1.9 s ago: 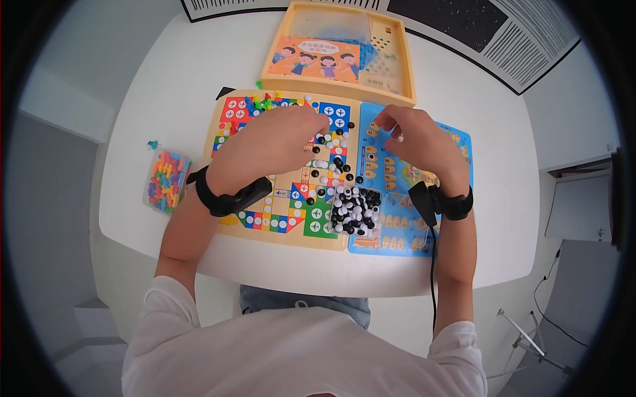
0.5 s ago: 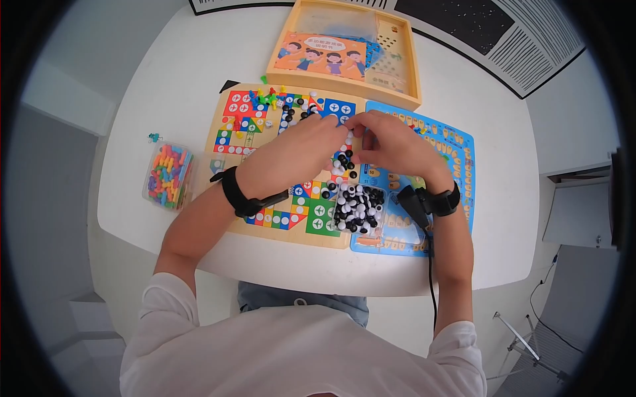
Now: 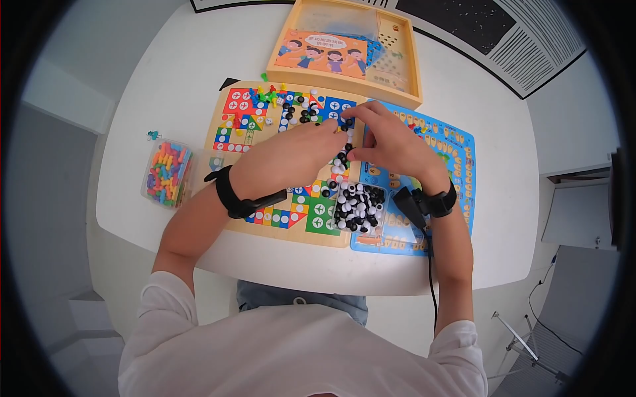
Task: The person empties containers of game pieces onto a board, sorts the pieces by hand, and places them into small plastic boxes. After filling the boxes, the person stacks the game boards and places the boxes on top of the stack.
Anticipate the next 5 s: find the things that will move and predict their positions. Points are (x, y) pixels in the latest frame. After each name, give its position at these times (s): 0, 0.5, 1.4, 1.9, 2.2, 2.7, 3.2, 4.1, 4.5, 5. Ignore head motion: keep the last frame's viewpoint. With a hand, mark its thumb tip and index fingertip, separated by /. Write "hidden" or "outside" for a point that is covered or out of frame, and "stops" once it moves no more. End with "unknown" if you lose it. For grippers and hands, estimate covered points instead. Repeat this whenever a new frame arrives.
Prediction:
handful of black and white stones: (348, 124) (356, 144) (370, 146) hidden hidden hidden hidden hidden hidden hidden
left hand: (311, 159)/(330, 151) (317, 161)/(329, 156) (330, 183)/(342, 180) (345, 216)/(354, 213) (348, 212)/(355, 203) (301, 130)/(318, 104) (302, 127)/(317, 107) (304, 145)/(314, 142) (306, 145)/(313, 144) (344, 212)/(354, 211)
right hand: (352, 161)/(344, 118) (349, 161)/(346, 139) (368, 159)/(365, 149) (377, 208)/(369, 194) (372, 167)/(365, 152) (355, 172)/(343, 134) (350, 173)/(339, 148) (348, 168)/(337, 157) (352, 164)/(346, 158) (375, 200)/(370, 194)

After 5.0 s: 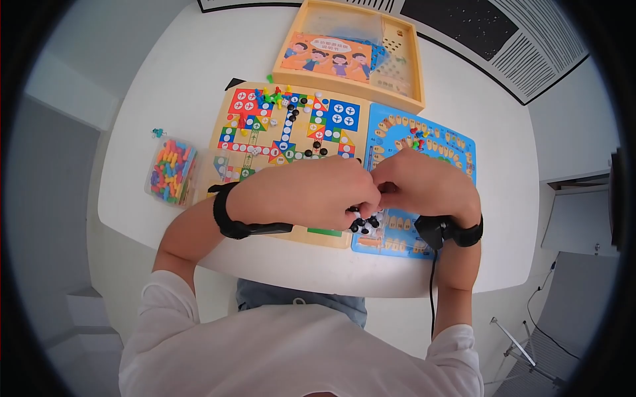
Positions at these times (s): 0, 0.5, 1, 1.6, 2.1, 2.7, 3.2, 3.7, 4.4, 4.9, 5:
handful of black and white stones: hidden hidden hidden (358, 162) (358, 162) (354, 162) (346, 159) (349, 158) (365, 152) (370, 197) hidden
left hand: (346, 213)/(356, 212) (355, 211)/(370, 208) (301, 130)/(313, 116) (290, 121)/(307, 98) (291, 122)/(305, 109) (294, 128)/(307, 111) (316, 158)/(325, 144) (313, 165)/(330, 150) (317, 166)/(322, 157) (334, 193)/(339, 184) (340, 202)/(346, 196)
right hand: (377, 201)/(372, 196) (382, 199)/(372, 186) (363, 207)/(365, 200) (372, 168)/(367, 152) (367, 175)/(361, 157) (355, 180)/(347, 160) (347, 175)/(344, 155) (339, 175)/(344, 157) (367, 162)/(366, 156) (377, 201)/(374, 193) (383, 192)/(378, 180)

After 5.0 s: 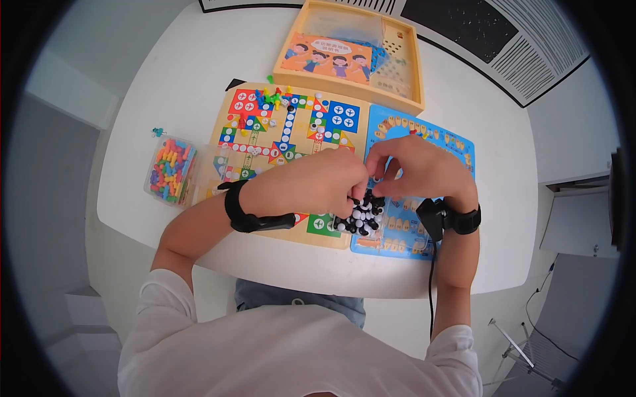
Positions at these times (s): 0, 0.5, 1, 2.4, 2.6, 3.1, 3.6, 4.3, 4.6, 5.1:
left hand: (340, 203)/(345, 197) (328, 161)/(339, 148) (325, 166)/(338, 158) (327, 175)/(338, 173) (336, 181)/(346, 180) (320, 168)/(334, 152) (313, 175)/(322, 173) (303, 183)/(312, 172) (298, 166)/(306, 159) (282, 137)/(299, 118)
right hand: (382, 193)/(377, 181) (358, 171)/(356, 160) (372, 200)/(369, 189) (368, 176)/(370, 165) (380, 186)/(380, 176) (370, 177)/(367, 164) (343, 192)/(347, 172) (340, 211)/(350, 178) (321, 203)/(334, 178) (321, 195)/(326, 182)

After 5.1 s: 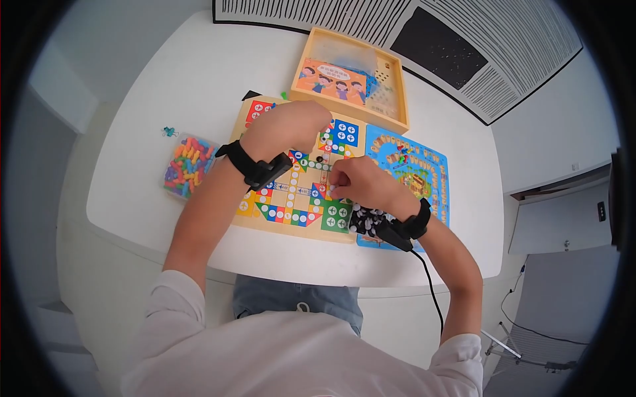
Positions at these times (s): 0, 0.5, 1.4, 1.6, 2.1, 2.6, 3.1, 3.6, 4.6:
left hand: (301, 145)/(315, 131) (328, 161)/(328, 156) (327, 151)/(329, 146) (346, 160)/(346, 154) (367, 190)/(368, 188) (320, 136)/(328, 124) (325, 147)/(331, 141) (313, 123)/(313, 119) (302, 102)/(302, 99)
right hand: (333, 196)/(337, 185) (337, 200)/(335, 193) (340, 191)/(338, 186) (369, 192)/(370, 185) (386, 207)/(384, 200) (374, 183)/(373, 177) (349, 188)/(346, 182) (338, 172)/(336, 165) (281, 179)/(282, 175)

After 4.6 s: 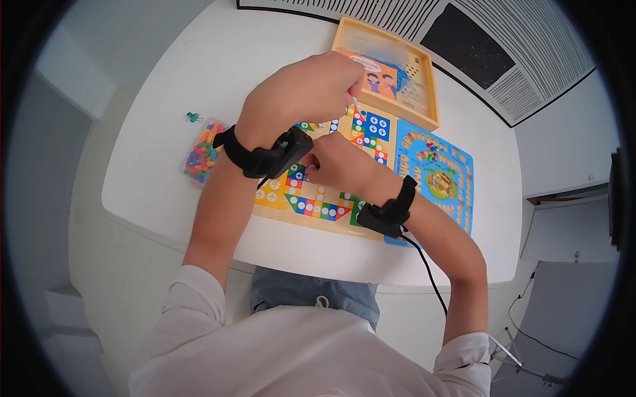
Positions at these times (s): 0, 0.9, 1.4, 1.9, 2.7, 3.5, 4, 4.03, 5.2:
left hand: (340, 92)/(339, 89) (388, 198)/(393, 195) (397, 217)/(400, 211) (339, 112)/(346, 102) (338, 106)/(342, 106) (322, 69)/(329, 68) (325, 62)/(329, 60) (326, 63)/(330, 60) (395, 228)/(403, 202)
right hand: (312, 171)/(312, 167) (416, 200)/(415, 199) (411, 223)/(411, 217) (413, 162)/(414, 154) (359, 122)/(361, 118) (338, 122)/(341, 121) (334, 120)/(332, 115) (334, 119)/(332, 116) (411, 226)/(411, 218)

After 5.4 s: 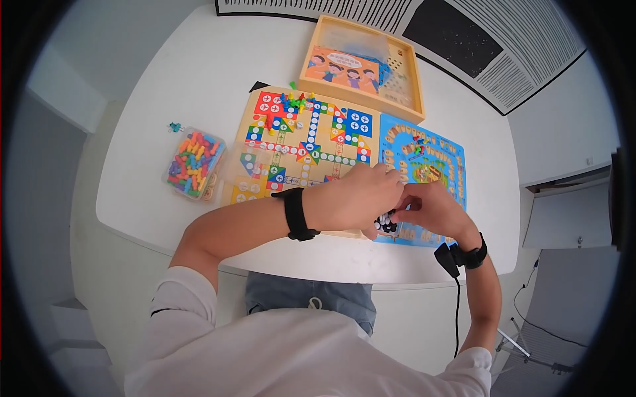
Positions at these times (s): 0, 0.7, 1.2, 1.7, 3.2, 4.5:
clear plastic box of black and white stones: (387, 220) (383, 195) (379, 184) (381, 166) stops
left hand: (370, 231)/(384, 195) (360, 209)/(375, 179) (357, 200)/(367, 166) (359, 190)/(369, 144) (393, 146)/(383, 147) (384, 136)/(378, 149)
right hand: (396, 219)/(398, 209) (413, 178)/(417, 175) (419, 162)/(423, 158) (420, 161)/(410, 154) (421, 166)/(410, 155) (434, 161)/(408, 156)

